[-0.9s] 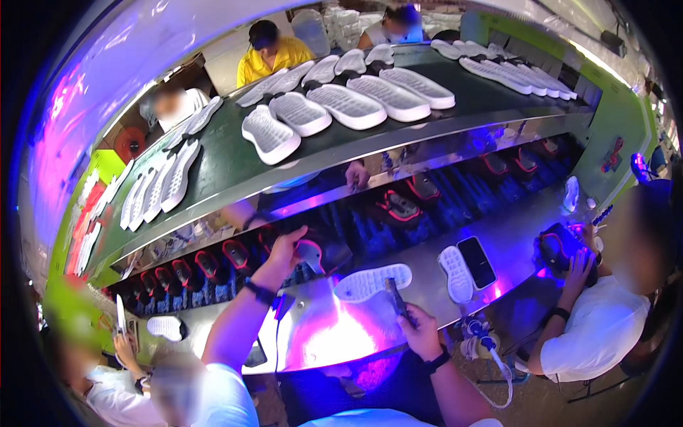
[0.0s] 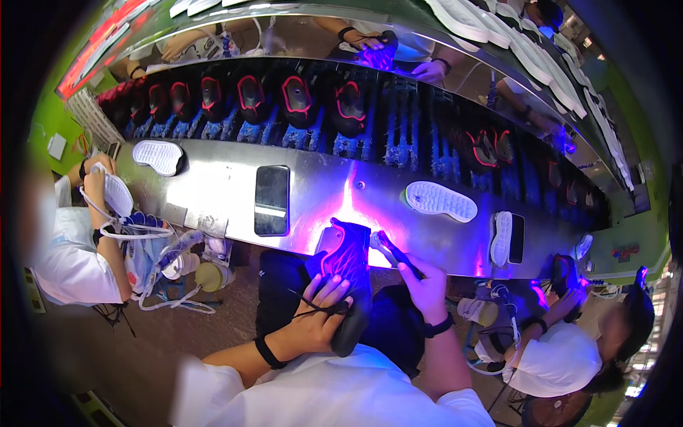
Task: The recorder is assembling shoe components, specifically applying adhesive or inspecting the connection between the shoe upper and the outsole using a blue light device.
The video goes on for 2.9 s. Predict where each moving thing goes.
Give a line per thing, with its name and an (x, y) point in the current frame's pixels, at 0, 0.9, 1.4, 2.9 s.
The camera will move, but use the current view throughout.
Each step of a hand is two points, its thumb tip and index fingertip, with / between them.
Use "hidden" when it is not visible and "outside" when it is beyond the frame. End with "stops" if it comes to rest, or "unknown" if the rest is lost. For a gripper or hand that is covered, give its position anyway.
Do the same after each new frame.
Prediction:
black shoe upper with red trim: (345, 275) (352, 279) (362, 282) (426, 262)
dark-handled glue brush: (397, 256) (403, 287) (417, 310) (486, 317)
left hand: (350, 326)/(346, 299) (346, 325)/(359, 310) (365, 327)/(375, 299) (449, 298)/(446, 242)
right hand: (399, 265)/(403, 254) (403, 296)/(405, 285) (417, 317)/(417, 304) (482, 332)/(490, 317)

